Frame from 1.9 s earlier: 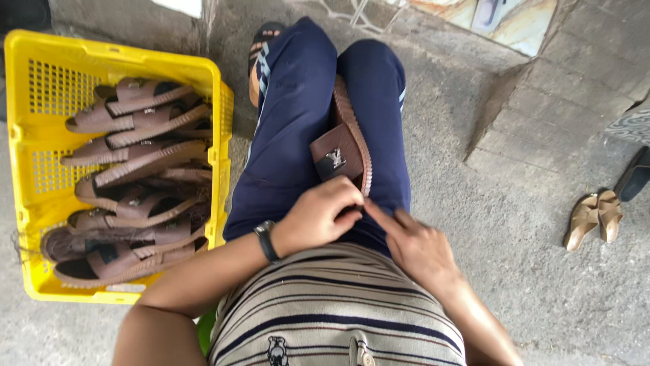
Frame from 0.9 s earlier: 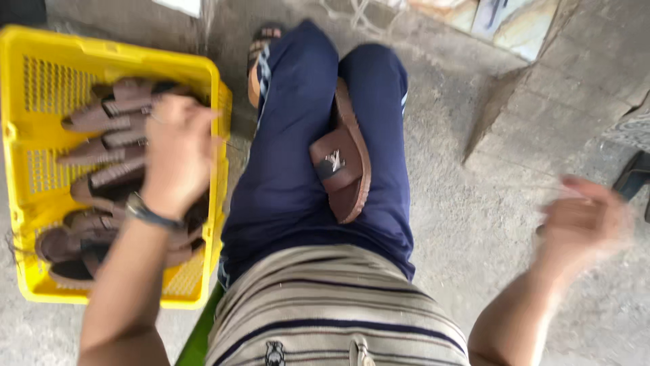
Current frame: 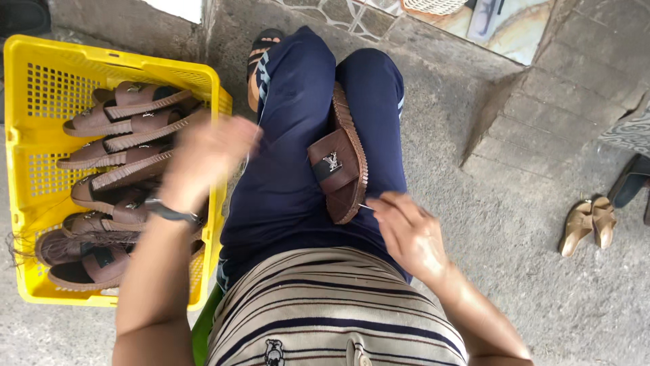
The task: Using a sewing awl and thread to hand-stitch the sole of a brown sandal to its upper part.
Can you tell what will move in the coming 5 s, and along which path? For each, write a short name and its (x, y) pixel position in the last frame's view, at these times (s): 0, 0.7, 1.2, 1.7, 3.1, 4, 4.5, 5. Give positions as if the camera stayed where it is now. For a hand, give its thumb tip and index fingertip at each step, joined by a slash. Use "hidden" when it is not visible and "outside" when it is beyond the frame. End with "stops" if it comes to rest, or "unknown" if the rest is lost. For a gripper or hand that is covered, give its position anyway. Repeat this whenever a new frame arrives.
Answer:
wooden-handled sewing awl: (374, 209) (367, 207) (368, 207) (383, 227) hidden hidden (383, 210) (378, 204)
dark stitching thread: hidden hidden hidden hidden hidden (382, 160) (273, 161) (371, 164)
left hand: (262, 167)/(245, 148) (356, 225)/(345, 199) (355, 223)/(351, 202) (351, 223)/(358, 182) (282, 162)/(281, 170) (330, 144)/(338, 156) (251, 147)/(232, 162) (356, 222)/(357, 188)
right hand: (380, 221)/(371, 209) (365, 216)/(364, 204) (370, 222)/(364, 206) (363, 228)/(357, 223) (584, 175)/(563, 173) (383, 192)/(364, 179) (386, 229)/(387, 201) (392, 215)/(374, 202)

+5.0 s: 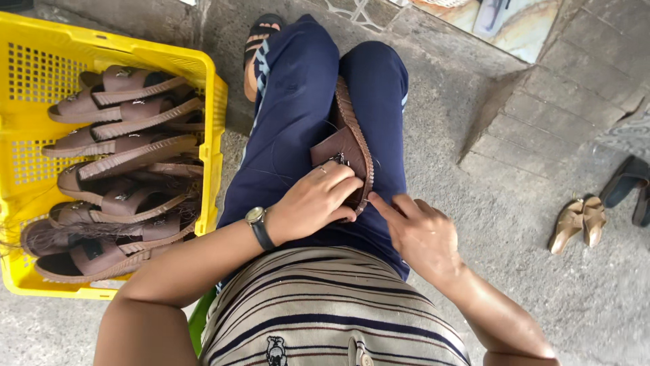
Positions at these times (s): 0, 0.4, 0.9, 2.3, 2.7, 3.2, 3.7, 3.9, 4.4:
wooden-handled sewing awl: (380, 206) (374, 207) hidden (412, 219) (387, 206) (378, 208) (377, 201) (373, 202) (375, 208)
dark stitching thread: (374, 165) (364, 140) hidden hidden hidden (283, 165) hidden hidden hidden
left hand: (356, 223)/(358, 189) (358, 222)/(342, 217) (352, 219)/(349, 202) (329, 203)/(324, 168) (338, 160)/(342, 173) (211, 123)/(209, 103) (366, 225)/(359, 188) (364, 217)/(349, 212) (367, 218)/(365, 192)
right hand: (394, 218)/(376, 204) (369, 217)/(368, 205) (380, 226)/(363, 206) (431, 216)/(439, 190) (383, 195)/(367, 191) (396, 219)/(373, 204) (383, 212)/(372, 202) (375, 214)/(374, 204) (386, 223)/(375, 208)

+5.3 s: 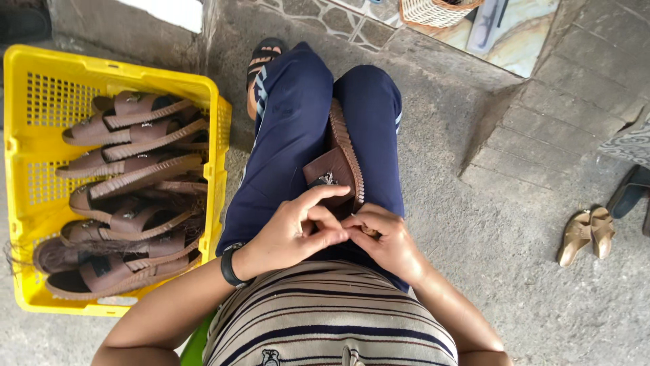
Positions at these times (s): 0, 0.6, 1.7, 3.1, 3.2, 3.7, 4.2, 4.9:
wooden-handled sewing awl: (369, 231) (396, 220) (373, 213) hidden hidden (409, 255) (399, 253) (437, 239)
left hand: (342, 241)/(349, 196) (311, 213)/(305, 194) (346, 229)/(345, 200) (363, 249)/(370, 218) (362, 241)/(380, 217) (362, 252)/(397, 214) (353, 237)/(393, 219) (331, 231)/(322, 212)
right hand: (346, 236)/(345, 232) (382, 215)/(380, 209) (389, 225)/(370, 212) (396, 250)/(372, 232) (409, 252)/(379, 232) (410, 239)/(409, 237) (401, 237)/(396, 235) (454, 210)/(447, 221)

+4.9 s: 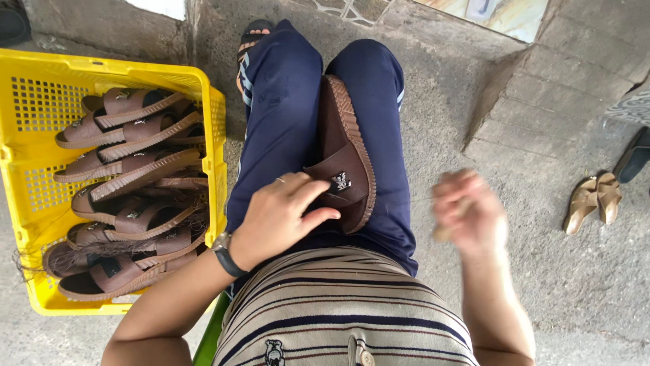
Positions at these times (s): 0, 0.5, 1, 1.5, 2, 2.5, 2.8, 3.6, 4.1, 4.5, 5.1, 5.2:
brown slide sandal: (344, 161) (343, 165) (349, 161) (361, 159) (390, 181) (387, 189) (393, 187) (400, 189) (398, 181) (398, 182) (403, 187) (402, 188)
wooden-handled sewing awl: (447, 222) hidden hidden hidden (446, 200) (448, 199) (450, 196) (466, 199) (459, 187) (466, 188) (472, 199) (468, 209)
left hand: (338, 220)/(328, 202) (212, 162)/(205, 136) (329, 197)/(331, 215) (323, 171)/(299, 114) (346, 212)/(349, 157) (354, 235)/(353, 182) (356, 230)/(361, 186) (349, 225)/(354, 180) (353, 226)/(344, 167) (352, 226)/(344, 168) (363, 211)/(368, 209) (374, 207)/(379, 203)
right hand: (463, 192)/(456, 203) (559, 176)/(553, 177) (382, 202)/(365, 196) (392, 210)/(394, 176) (455, 160)/(431, 160) (449, 165)/(433, 168) (459, 164)/(438, 168) (475, 169)/(452, 166) (472, 154)/(458, 146) (479, 156)/(463, 154) (473, 172)/(452, 174) (469, 178)/(449, 182)

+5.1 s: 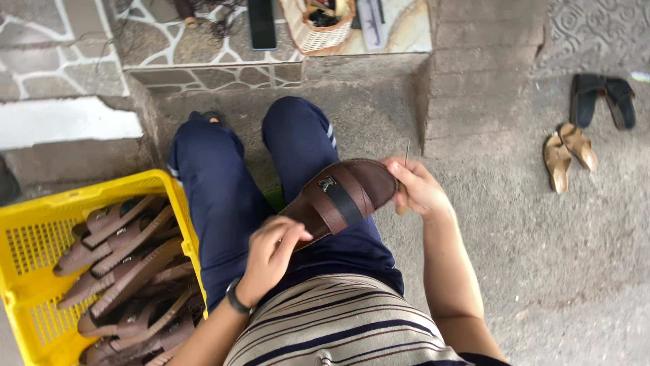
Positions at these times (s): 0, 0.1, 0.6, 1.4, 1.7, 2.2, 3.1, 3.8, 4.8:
brown slide sandal: (333, 202) (334, 204) (278, 188) (257, 201) (257, 201) (272, 188) (261, 198) (275, 192) (273, 201)
wooden-handled sewing awl: (403, 191) (404, 201) (347, 241) (323, 240) (319, 229) (317, 230) (313, 230) hidden hidden
left hand: (308, 235)/(312, 232) (317, 229)/(322, 224) (295, 227)/(282, 214) (290, 249)/(300, 242) (58, 245)/(52, 265) (313, 241)/(298, 214) (300, 256)/(298, 253) (314, 243)/(319, 225) (138, 244)/(130, 247)
right hand: (392, 169)/(379, 177) (391, 175)/(381, 184) (331, 240)/(324, 229) (304, 253)/(296, 228) (324, 234)/(315, 226) (338, 226)/(316, 221) (317, 238)/(313, 232) (365, 235)/(331, 228) unknown

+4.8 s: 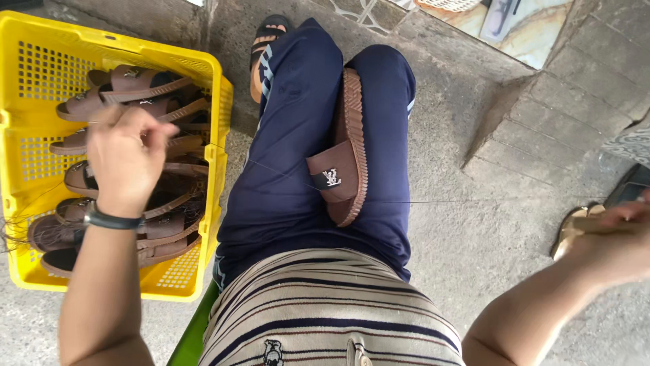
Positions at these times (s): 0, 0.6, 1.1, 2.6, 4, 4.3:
brown slide sandal: (341, 157) (349, 156) stops
dark stitching thread: (437, 201) (292, 208) hidden hidden hidden hidden
left hand: (188, 134)/(178, 134) (337, 178)/(341, 185) (175, 103)/(152, 118) (359, 219)/(358, 195) (305, 192)/(294, 169) (354, 212)/(361, 233)

